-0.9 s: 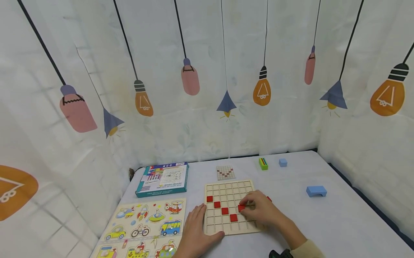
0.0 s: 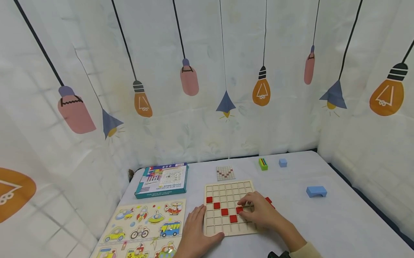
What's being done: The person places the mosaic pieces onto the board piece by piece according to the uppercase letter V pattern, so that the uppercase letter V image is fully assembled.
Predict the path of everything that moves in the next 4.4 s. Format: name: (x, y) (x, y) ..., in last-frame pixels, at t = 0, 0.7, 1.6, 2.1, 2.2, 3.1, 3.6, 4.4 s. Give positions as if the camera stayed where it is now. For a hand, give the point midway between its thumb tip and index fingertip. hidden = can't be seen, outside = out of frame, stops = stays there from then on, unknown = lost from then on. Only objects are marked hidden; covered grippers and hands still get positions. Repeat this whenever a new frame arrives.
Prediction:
red square mosaic tile: (268, 200) (268, 200) (268, 200) (267, 200) (267, 200) (265, 198) (260, 199) (249, 202)
right hand: (232, 212) (246, 202) (260, 200) (261, 203) (261, 203) (258, 202) (253, 202) (241, 206)

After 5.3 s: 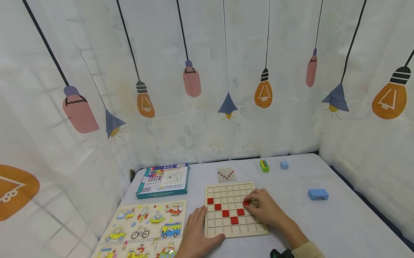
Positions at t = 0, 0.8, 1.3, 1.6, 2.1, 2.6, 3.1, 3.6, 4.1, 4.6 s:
red square mosaic tile: (271, 210) (271, 210) (271, 210) (271, 210) (271, 210) (271, 210) (271, 209) (270, 207) (264, 203) (260, 201)
right hand: (238, 207) (243, 204) (252, 202) (257, 203) (264, 211) (263, 214) (263, 213) (262, 210) (256, 207) (251, 205)

